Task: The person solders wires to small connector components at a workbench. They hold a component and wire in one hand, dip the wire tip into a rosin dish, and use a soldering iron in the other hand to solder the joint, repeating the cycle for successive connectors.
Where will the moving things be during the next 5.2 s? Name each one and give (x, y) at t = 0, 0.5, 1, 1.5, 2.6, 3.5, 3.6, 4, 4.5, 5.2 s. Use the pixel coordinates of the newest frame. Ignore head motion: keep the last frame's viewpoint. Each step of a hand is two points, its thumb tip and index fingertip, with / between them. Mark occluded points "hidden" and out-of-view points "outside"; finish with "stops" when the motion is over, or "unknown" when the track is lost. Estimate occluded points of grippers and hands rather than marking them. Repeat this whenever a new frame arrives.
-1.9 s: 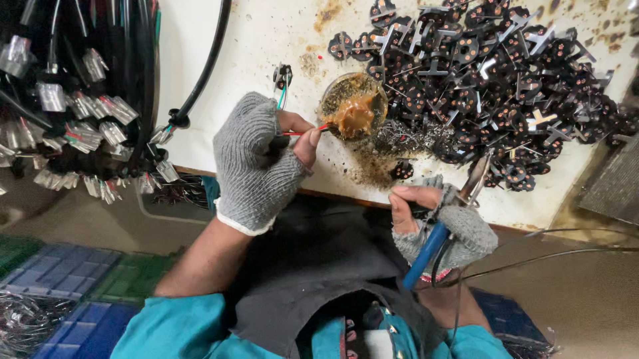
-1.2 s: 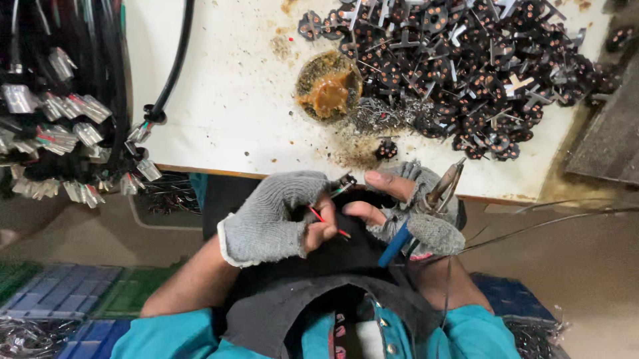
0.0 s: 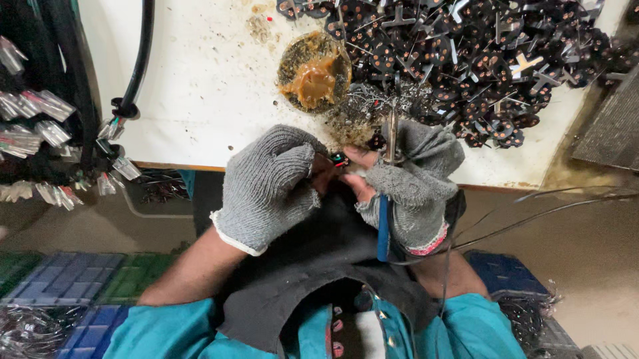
blue-handled soldering iron: (387, 184) (391, 181) (390, 179) (396, 217) (389, 217) (395, 218) (396, 217) (386, 217) (388, 218) (397, 216)
black cable with red and green wires: (327, 166) (327, 161) (327, 157) (328, 157) stops
left hand: (325, 178)/(323, 166) (326, 176)/(323, 159) (323, 175)/(323, 161) (325, 170)/(322, 160) (331, 168)/(325, 162) stops
right hand: (346, 170)/(347, 150) (345, 168)/(353, 152) (355, 161)/(352, 150) (358, 236)/(374, 182) (367, 214)/(368, 202) (375, 214)/(375, 193) (375, 213)/(374, 191) (375, 212)/(366, 198) (372, 210)/(366, 199) (366, 207)/(375, 196)

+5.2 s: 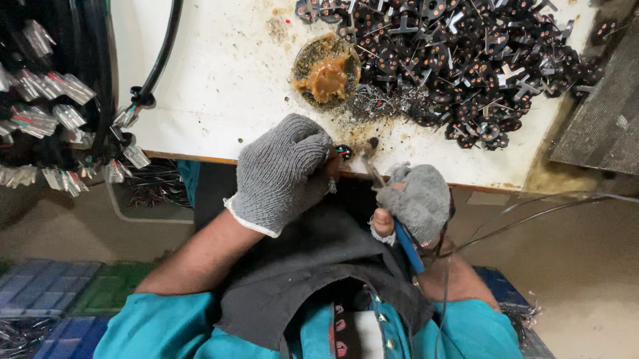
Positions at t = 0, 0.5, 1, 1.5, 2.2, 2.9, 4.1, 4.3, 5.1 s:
blue-handled soldering iron: (392, 214) (391, 222) (366, 212) (427, 182) (383, 188) (416, 196) (421, 204) (411, 204) (412, 196)
black cable with red and green wires: (169, 38) (169, 38) (169, 38) (169, 38) (169, 38) hidden (340, 201) (340, 207) (327, 197)
right hand: (363, 206)/(371, 195) (369, 209)/(368, 206) (352, 217)/(372, 205) (368, 161)/(393, 135) (357, 165)/(353, 152) (378, 164)/(383, 149) (365, 193)/(363, 189) (366, 191)/(363, 193) (360, 197)/(375, 184)

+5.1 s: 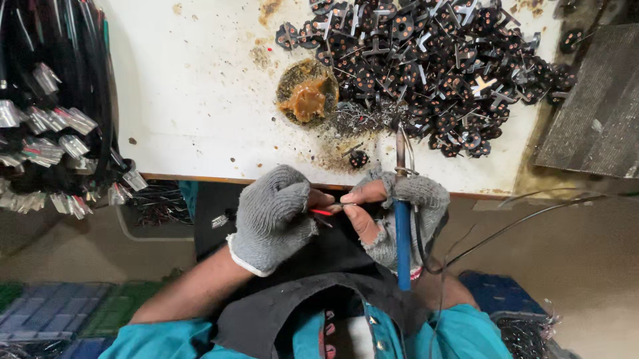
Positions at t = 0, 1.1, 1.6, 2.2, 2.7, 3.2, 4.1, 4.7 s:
blue-handled soldering iron: (401, 205) (404, 192) (390, 220) (382, 223) (377, 220) (387, 222) (381, 221) (404, 212)
black cable with red and green wires: (316, 209) (298, 187) (317, 179) (318, 178) stops
small round black connector: (358, 159) (358, 159) (346, 161) stops
left hand: (310, 219)/(323, 202) (319, 187)/(308, 183) (330, 192)/(326, 169) (326, 190)/(326, 165) (329, 195)/(326, 168) stops
right hand: (351, 208)/(366, 195) (353, 197)/(366, 173) (369, 228)/(380, 203) (362, 217)/(373, 212) (361, 223)/(372, 219) (369, 218)/(370, 203) (368, 222)/(361, 209) (373, 218)/(385, 198)

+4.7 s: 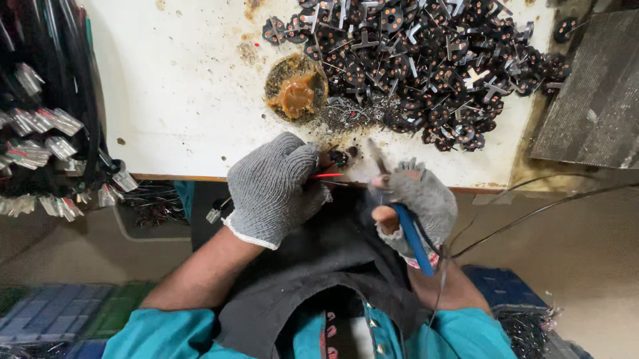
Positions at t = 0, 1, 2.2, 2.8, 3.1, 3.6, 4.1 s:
blue-handled soldering iron: (399, 207) (413, 186) (399, 197) (387, 197) (413, 176) stops
black cable with red and green wires: (316, 176) (319, 176) (316, 198) (306, 201) (239, 120) stops
small round black connector: (338, 158) (339, 157) (330, 156) (310, 163) (246, 75) stops
left hand: (326, 189)/(321, 162) (326, 189)/(320, 165) (330, 208)/(324, 199) (316, 201)/(303, 197) (266, 125)/(248, 123) (269, 117)/(254, 115) (267, 114)/(252, 116)
right hand: (369, 215)/(380, 194) (369, 185)/(391, 165) (344, 206)/(352, 197) (339, 200)/(348, 189) (363, 157)/(392, 153) (361, 159)/(370, 155) (359, 161)/(371, 155)

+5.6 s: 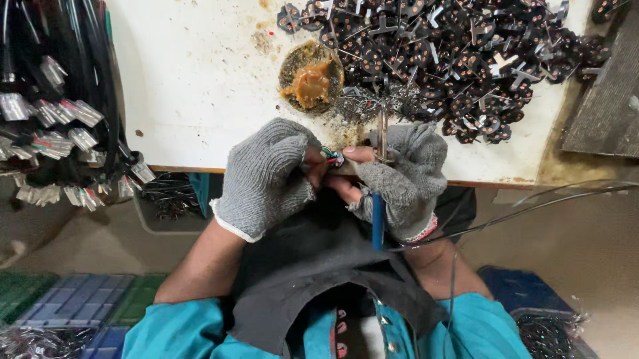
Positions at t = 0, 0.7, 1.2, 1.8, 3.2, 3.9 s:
blue-handled soldering iron: (379, 182) (379, 180) (377, 182) (392, 217) (393, 219) (384, 215)
left hand: (319, 173)/(316, 160) (322, 178)/(320, 161) (329, 169)/(321, 156) (331, 166)/(322, 158) stops
right hand: (338, 177)/(353, 155) (353, 168)/(349, 161) (352, 170)/(346, 156) (366, 212)/(369, 195) (374, 218)/(370, 202) (371, 212)/(364, 202)

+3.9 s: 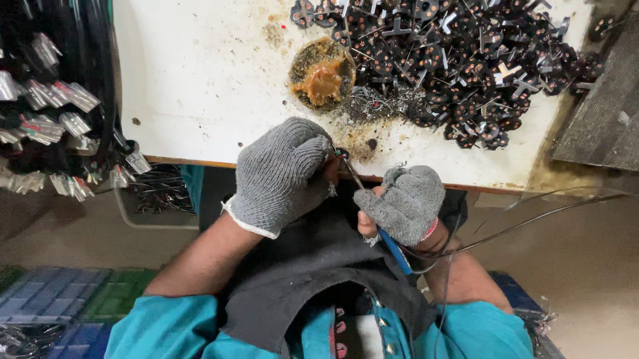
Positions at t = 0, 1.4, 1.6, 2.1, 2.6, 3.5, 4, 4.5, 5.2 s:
blue-handled soldering iron: (377, 214) (430, 167) (420, 170) (390, 169) (405, 168) (419, 181) (397, 169) (395, 168) (434, 207)
black cable with red and green wires: (332, 155) (334, 155) (336, 153) (336, 154) (334, 150) (337, 116) outside outside hidden
small round black connector: (341, 154) (342, 156) (343, 155) (342, 155) (343, 152) (422, 54) hidden hidden hidden
small round black connector: hidden hidden (373, 152) (372, 135) (370, 135) (371, 138) (366, 136) (362, 138) (368, 138)
left hand: (335, 164)/(325, 156) (334, 166)/(328, 155) (333, 165)/(326, 155) (332, 161)/(325, 155) (330, 162)/(321, 160) (320, 113)/(333, 85) unknown
right hand: (365, 212)/(359, 202) (391, 150)/(393, 140) (377, 167)/(383, 156) (370, 161)/(362, 153) (368, 152)/(372, 140) (362, 167)/(382, 149) (375, 152)/(369, 142) (364, 153)/(369, 145) (383, 206)/(410, 182)

